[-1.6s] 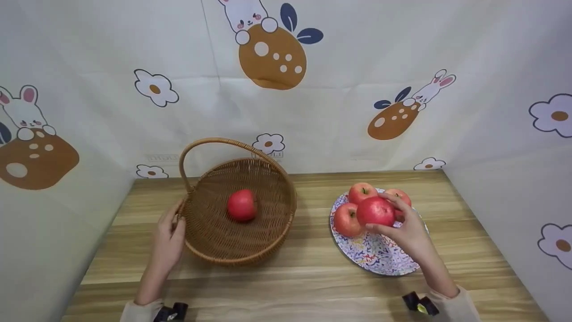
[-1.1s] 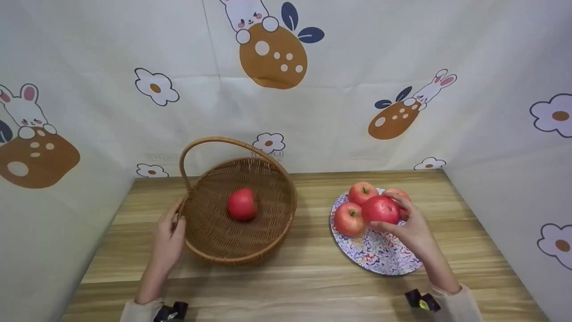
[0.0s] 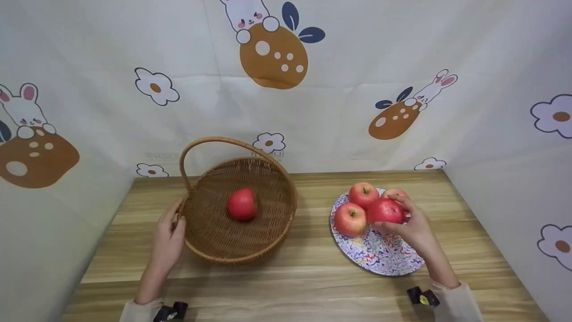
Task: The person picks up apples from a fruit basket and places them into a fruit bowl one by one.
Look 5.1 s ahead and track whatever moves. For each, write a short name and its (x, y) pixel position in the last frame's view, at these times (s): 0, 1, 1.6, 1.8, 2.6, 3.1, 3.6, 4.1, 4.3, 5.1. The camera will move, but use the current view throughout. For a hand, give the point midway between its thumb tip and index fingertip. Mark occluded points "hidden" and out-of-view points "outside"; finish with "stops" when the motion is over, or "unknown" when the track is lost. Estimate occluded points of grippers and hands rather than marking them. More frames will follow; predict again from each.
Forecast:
red apple: (385, 214) (385, 220) (384, 223) stops

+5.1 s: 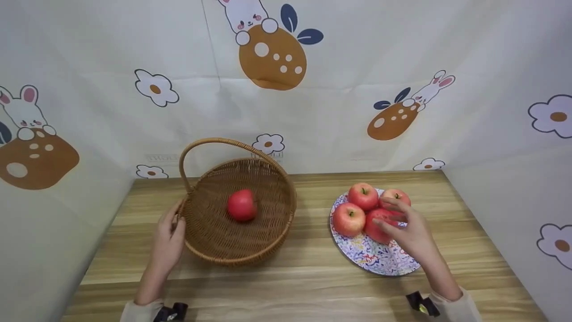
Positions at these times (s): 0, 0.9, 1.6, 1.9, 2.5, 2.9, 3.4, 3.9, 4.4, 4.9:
right hand: (375, 214) (360, 219) (335, 221) (327, 222) (308, 224) (295, 224) (279, 223) (270, 219) (261, 216) (255, 215)

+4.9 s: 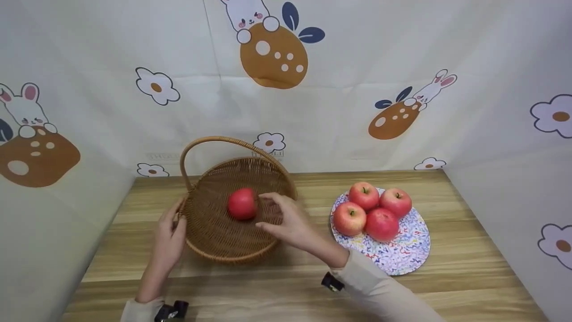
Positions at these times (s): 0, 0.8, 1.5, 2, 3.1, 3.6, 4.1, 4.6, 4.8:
red apple: (242, 204) (242, 204) (242, 204) (242, 204) (240, 204) (234, 204) (230, 204) (229, 204) (228, 211)
right hand: (255, 214) (249, 210) (247, 201) (246, 196) (242, 199) (231, 201) (228, 200) (226, 203) (222, 209)

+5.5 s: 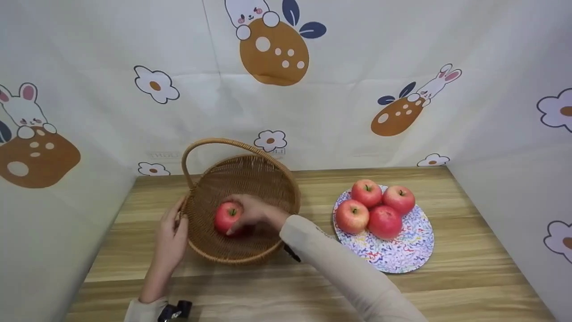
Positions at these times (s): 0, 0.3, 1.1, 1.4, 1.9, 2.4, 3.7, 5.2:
red apple: (230, 217) (232, 218) (229, 214) (226, 217) (229, 214) (230, 216) (242, 214) (257, 220)
right hand: (222, 219) (223, 220) (222, 217) (219, 220) (221, 218) (222, 219) (233, 217) (248, 222)

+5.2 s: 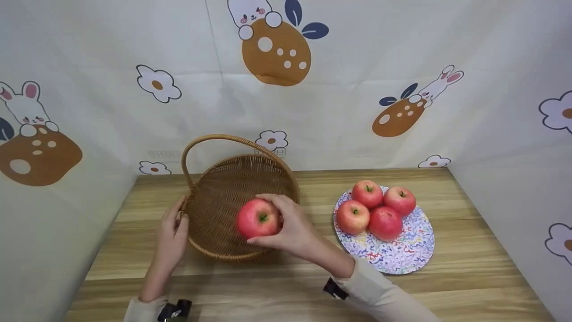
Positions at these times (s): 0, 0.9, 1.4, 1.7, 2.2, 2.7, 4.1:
red apple: (257, 220) (273, 226) (282, 229) (289, 230) (298, 234) (307, 236) (328, 238)
right hand: (248, 222) (263, 226) (272, 229) (279, 230) (289, 233) (298, 237) (320, 237)

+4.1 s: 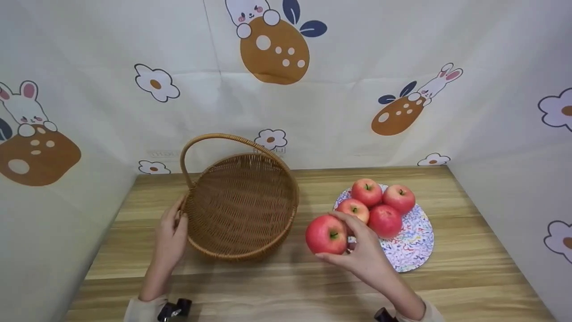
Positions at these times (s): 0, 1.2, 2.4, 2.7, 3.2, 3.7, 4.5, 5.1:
red apple: (327, 236) (343, 233) (355, 231) (358, 229) (364, 225) (369, 222) (379, 215) (387, 213)
right hand: (319, 235) (336, 231) (348, 230) (352, 228) (358, 224) (364, 221) (375, 214) (382, 211)

